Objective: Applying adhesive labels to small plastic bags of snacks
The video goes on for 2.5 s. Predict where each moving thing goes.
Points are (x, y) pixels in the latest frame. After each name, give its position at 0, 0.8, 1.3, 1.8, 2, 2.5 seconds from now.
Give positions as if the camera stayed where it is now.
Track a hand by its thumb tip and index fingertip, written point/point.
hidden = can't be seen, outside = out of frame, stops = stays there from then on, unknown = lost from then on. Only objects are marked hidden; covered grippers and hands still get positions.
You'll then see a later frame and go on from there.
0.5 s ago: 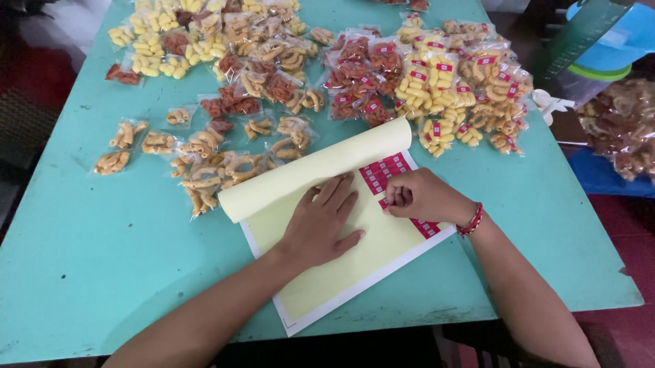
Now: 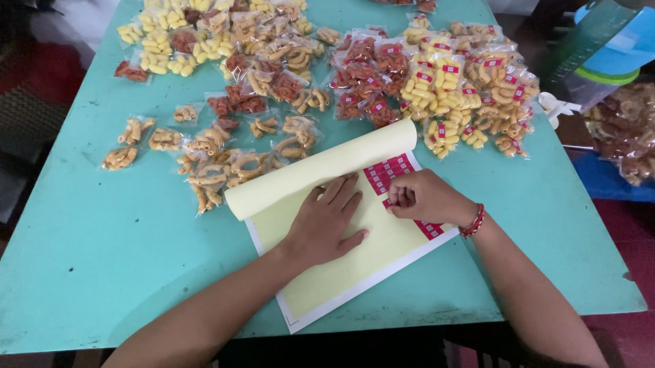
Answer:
left hand: (363, 233)/(357, 196) (364, 233)/(358, 195) (365, 233)/(358, 196) (364, 232)/(359, 196) (365, 233)/(358, 197) (373, 219)/(360, 195)
right hand: (391, 209)/(394, 206) (395, 209)/(396, 206) (399, 203)/(398, 205) (399, 201)/(400, 202) (399, 200)/(400, 204) (384, 196)/(381, 196)

